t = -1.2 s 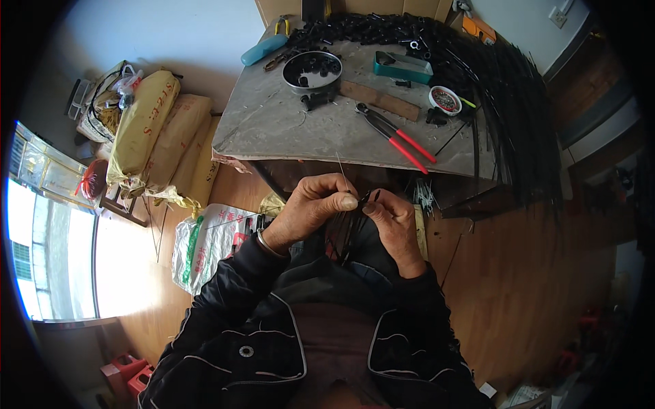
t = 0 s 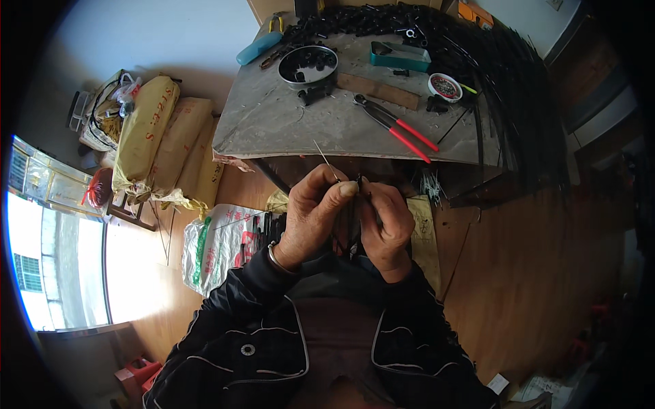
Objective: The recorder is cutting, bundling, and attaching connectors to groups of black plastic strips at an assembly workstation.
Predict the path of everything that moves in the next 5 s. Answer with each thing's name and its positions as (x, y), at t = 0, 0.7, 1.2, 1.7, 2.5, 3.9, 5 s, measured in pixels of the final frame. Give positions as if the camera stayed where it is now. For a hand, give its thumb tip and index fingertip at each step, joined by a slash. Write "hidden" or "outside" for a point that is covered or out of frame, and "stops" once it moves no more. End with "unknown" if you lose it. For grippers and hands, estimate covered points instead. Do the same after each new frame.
thin metal wire: (329, 165) (319, 161) (332, 165) (352, 184) (371, 177) (367, 179) (349, 174)
left hand: (351, 186)/(348, 193) (336, 177)/(338, 184) (349, 186)/(346, 185) (346, 172)/(347, 167) (362, 177)/(358, 170) (359, 190)/(356, 178) (343, 187)/(337, 178)
right hand: (364, 196)/(363, 180) (356, 190)/(357, 182) (367, 177)/(355, 173) (372, 190)/(363, 188) (380, 184)/(380, 179) (377, 177)/(373, 167) (356, 190)/(355, 184)

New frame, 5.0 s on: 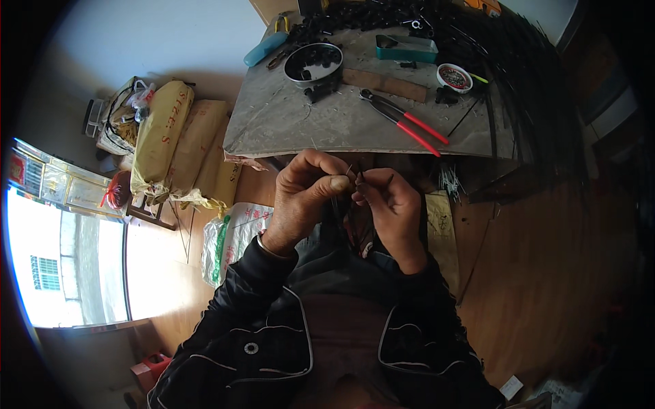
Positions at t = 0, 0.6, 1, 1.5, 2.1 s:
left hand: (344, 184)/(338, 175) (344, 184)/(337, 177) (345, 181)/(338, 173) (339, 170)/(334, 163) (341, 181)/(338, 176)

